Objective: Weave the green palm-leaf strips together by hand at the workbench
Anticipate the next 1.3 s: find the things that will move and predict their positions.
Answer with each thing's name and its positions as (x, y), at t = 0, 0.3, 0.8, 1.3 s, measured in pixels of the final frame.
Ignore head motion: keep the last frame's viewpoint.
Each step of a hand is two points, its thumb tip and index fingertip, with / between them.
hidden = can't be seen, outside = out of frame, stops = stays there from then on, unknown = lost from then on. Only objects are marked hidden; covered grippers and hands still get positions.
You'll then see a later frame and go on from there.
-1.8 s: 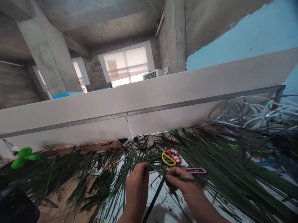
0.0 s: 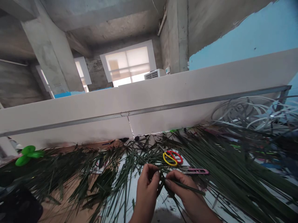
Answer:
woven green palm-leaf strips: (163, 180) (163, 181) (164, 179) (168, 174)
left hand: (159, 172)/(159, 174) (159, 170)/(157, 173) (161, 169)/(162, 177) (164, 174)/(165, 181)
right hand: (165, 179)/(167, 185) (165, 182)/(167, 188) (166, 179)/(167, 184) (169, 172)/(170, 176)

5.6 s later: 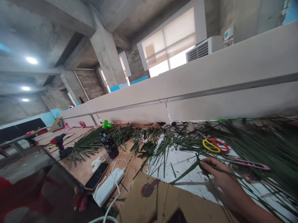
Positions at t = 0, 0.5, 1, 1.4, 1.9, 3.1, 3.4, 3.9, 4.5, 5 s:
woven green palm-leaf strips: (199, 164) (198, 162) (197, 160) (200, 157) (200, 155) (198, 154) stops
black and red device: (177, 217) (137, 145) (136, 151) stops
left hand: (143, 186)/(141, 173) (138, 151)/(131, 141) (140, 155)/(132, 146) (187, 150)/(190, 150) (199, 156)/(197, 157) (198, 152)/(196, 157) (198, 153)/(199, 159) (196, 154)/(196, 156) (192, 151)/(194, 154) (193, 151)/(195, 154)

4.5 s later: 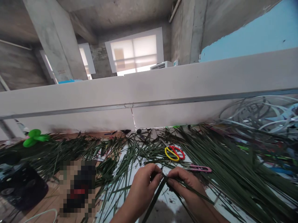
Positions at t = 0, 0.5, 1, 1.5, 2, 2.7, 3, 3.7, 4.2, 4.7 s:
woven green palm-leaf strips: (165, 178) (165, 179) (165, 180) (165, 179) (166, 177) (166, 178) (168, 174) (165, 177) (170, 170) (165, 176)
left hand: (160, 174)/(162, 179) (161, 176)/(163, 179) (160, 177)/(163, 177) (160, 177)/(164, 179) (164, 180)/(166, 179) (165, 180)/(162, 181) (157, 175)/(161, 178) (161, 166)/(160, 169) (164, 173)/(162, 170) (166, 174)/(163, 166)
right hand: (168, 179)/(167, 183) (169, 180)/(167, 185) (169, 181)/(169, 189) (169, 179)/(168, 185) (168, 178)/(166, 177) (169, 178)/(166, 180) (170, 173)/(168, 175) (167, 178)/(165, 180) (172, 167)/(170, 167) (167, 174)/(166, 178)

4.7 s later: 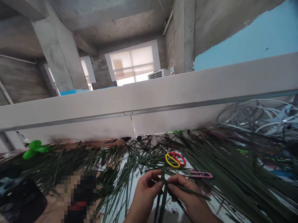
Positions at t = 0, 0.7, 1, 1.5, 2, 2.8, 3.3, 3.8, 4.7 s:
woven green palm-leaf strips: (166, 183) (165, 186) (164, 187) (164, 188) (163, 188) (169, 182) (170, 178) (171, 176) (169, 180)
left hand: (166, 182)/(163, 173) (167, 187)/(164, 183) (163, 186)/(158, 182) (162, 188)/(155, 181) (162, 186)/(158, 181) (162, 186)/(169, 174) (159, 189)/(168, 170) (157, 191)/(167, 186) (160, 189)/(168, 182)
right hand: (167, 182)/(167, 186) (167, 184)/(166, 191) (167, 186)/(166, 193) (167, 187)/(165, 193) (167, 187)/(166, 194) (168, 182)/(168, 186) (171, 178)/(171, 182) (172, 176)/(172, 177) (171, 177)/(170, 181)

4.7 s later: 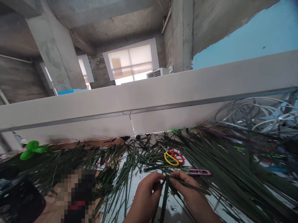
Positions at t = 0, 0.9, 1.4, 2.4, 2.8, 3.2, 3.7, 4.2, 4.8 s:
woven green palm-leaf strips: (168, 178) (163, 175) (158, 175) (163, 179) (166, 179) (169, 183) (166, 180) (165, 181) (168, 183)
left hand: (159, 187)/(167, 180) (166, 177)/(167, 172) (163, 172)/(166, 171) (164, 174)/(166, 174) (169, 179)/(165, 167) (173, 182)/(167, 171) (169, 178)/(165, 181) (166, 177)/(163, 181) (172, 181)/(167, 185)
right hand: (169, 176)/(169, 179) (171, 187)/(162, 172) (170, 192)/(158, 172) (169, 178)/(174, 184) (168, 178)/(166, 174) (169, 178)/(173, 183) (167, 177)/(169, 182) (167, 181)/(172, 188) (169, 176)/(172, 182)

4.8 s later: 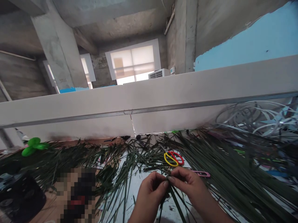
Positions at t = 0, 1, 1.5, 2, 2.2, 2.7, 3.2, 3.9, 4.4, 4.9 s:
left hand: (172, 180)/(167, 184) (167, 178)/(163, 182) (170, 181)/(165, 186) (167, 177)/(163, 182) (166, 178)/(163, 183) (166, 177)/(162, 181) (166, 175)/(167, 186) (165, 176)/(162, 182) stops
right hand: (168, 176)/(171, 182) (166, 182)/(169, 187) (169, 178)/(170, 184) (167, 182)/(168, 183) (167, 182)/(169, 183) (167, 180)/(168, 182) (168, 175)/(170, 178) (164, 183)/(168, 186) (163, 186)/(166, 188) (163, 187)/(165, 188)

